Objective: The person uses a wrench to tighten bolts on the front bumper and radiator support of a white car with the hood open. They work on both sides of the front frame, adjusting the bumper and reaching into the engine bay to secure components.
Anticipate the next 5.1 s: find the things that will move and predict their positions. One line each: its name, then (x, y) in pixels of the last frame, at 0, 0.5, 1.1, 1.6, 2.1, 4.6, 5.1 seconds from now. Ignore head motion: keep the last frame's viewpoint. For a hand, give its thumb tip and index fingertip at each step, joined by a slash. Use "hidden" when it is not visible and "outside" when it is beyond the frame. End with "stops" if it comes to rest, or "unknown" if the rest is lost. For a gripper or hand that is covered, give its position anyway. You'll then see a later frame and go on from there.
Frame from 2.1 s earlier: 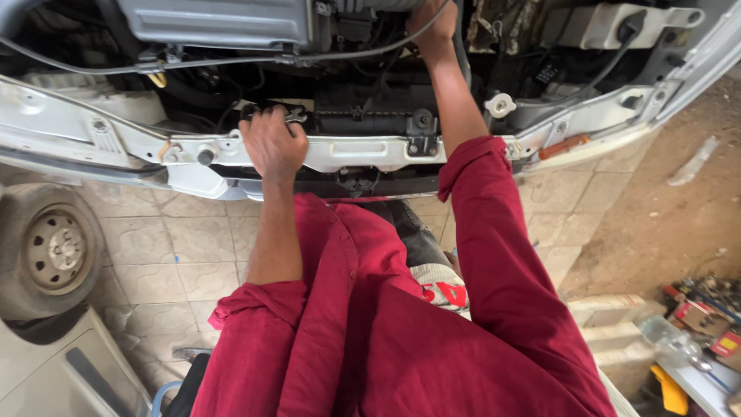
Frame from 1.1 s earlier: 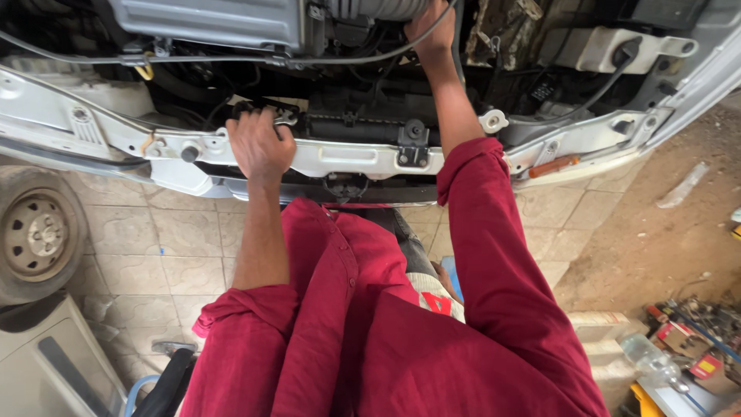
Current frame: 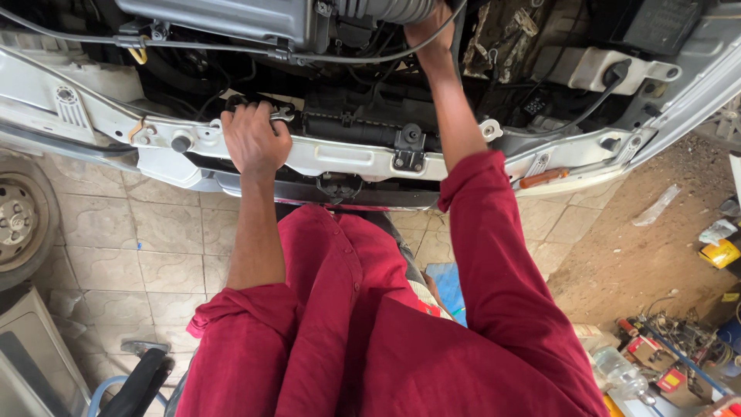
right hand: (416, 9)/(421, 8) (359, 31)/(372, 30) (345, 31)/(370, 8) (353, 34)/(370, 8) (339, 19)/outside unknown

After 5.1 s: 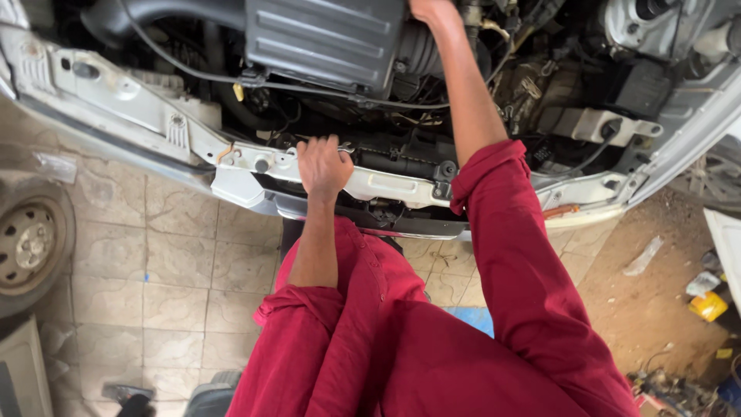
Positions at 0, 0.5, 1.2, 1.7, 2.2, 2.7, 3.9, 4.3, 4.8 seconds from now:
silver open-ended wrench: (344, 149) (342, 145) (344, 148) (342, 146) (344, 146) (346, 148) (336, 154) (341, 165) (332, 165)
left hand: (338, 152)/(335, 149) (339, 149)/(334, 145) (339, 150)/(334, 145) (338, 151)/(334, 146) (339, 151)/(336, 144) (340, 152)/(337, 145) (333, 156)/(330, 155) (336, 166)/(331, 165) (333, 170)/(325, 164)

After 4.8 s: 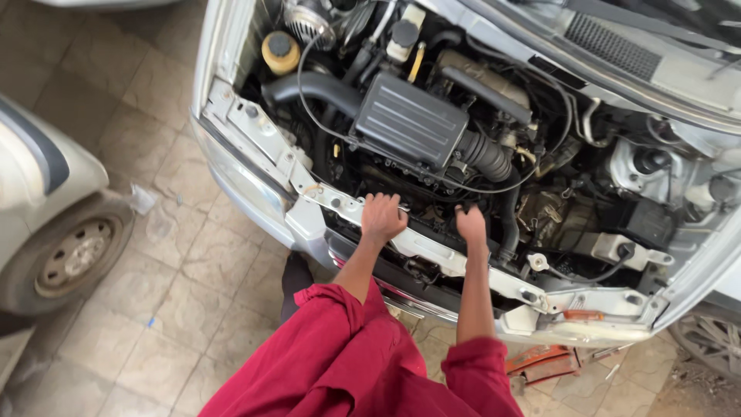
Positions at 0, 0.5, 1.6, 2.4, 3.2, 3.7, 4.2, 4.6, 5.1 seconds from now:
silver open-ended wrench: (402, 208) (364, 202) (297, 125) (446, 255) (464, 282) (496, 277) (499, 274) (480, 277) (505, 277)
left hand: (402, 212)/(396, 207) (369, 201)/(367, 196) (286, 109)/(305, 130) (455, 238)/(463, 248) (471, 266)/(481, 270) (474, 264)/(498, 255) (468, 264)/(491, 257) (473, 273)/(492, 258) (465, 273)/(484, 253)
right hand: (457, 206)/(463, 205) (382, 205)/(379, 210) (365, 216)/(367, 208) (440, 273)/(438, 272) (461, 299)/(461, 300) (490, 289)/(487, 296) (506, 285)/(500, 290) (470, 285)/(466, 284) (518, 294)/(508, 300)

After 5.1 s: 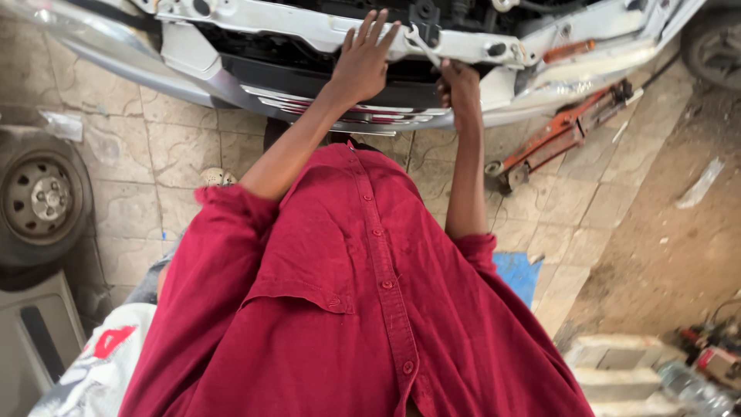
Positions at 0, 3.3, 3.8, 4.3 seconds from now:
silver open-ended wrench: (425, 47) (371, 0) outside outside
right hand: (446, 62)/(437, 76) (368, 5)/(381, 10) (374, 4)/(390, 3) (379, 8)/(391, 14)

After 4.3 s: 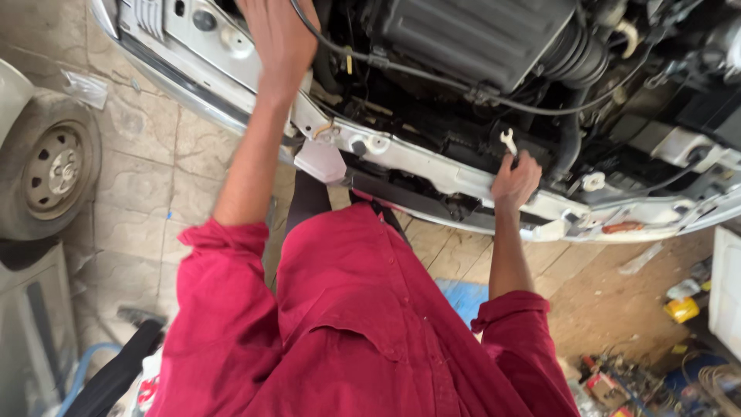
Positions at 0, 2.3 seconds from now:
left hand: (309, 13)/outside (381, 145)/(385, 135)
right hand: (510, 154)/(515, 159) (497, 152)/(497, 154)

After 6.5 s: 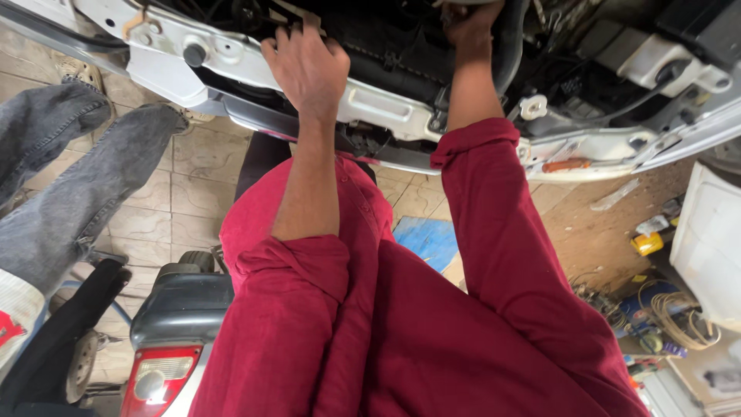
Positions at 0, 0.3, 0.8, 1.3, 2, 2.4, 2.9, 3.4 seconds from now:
silver open-ended wrench: (457, 3) outside hidden hidden hidden outside outside (414, 141)
left hand: (325, 41)/(313, 18) (326, 41)/(311, 20) (327, 38)/(313, 16) (324, 38)/(311, 19) (321, 36)/(309, 21) (328, 39)/(313, 16) (331, 39)/(317, 23) (371, 48)/(361, 24)
right hand: outside outside (441, 24)/(449, 14) (342, 2)/outside outside outside outside (408, 150)/(418, 142)

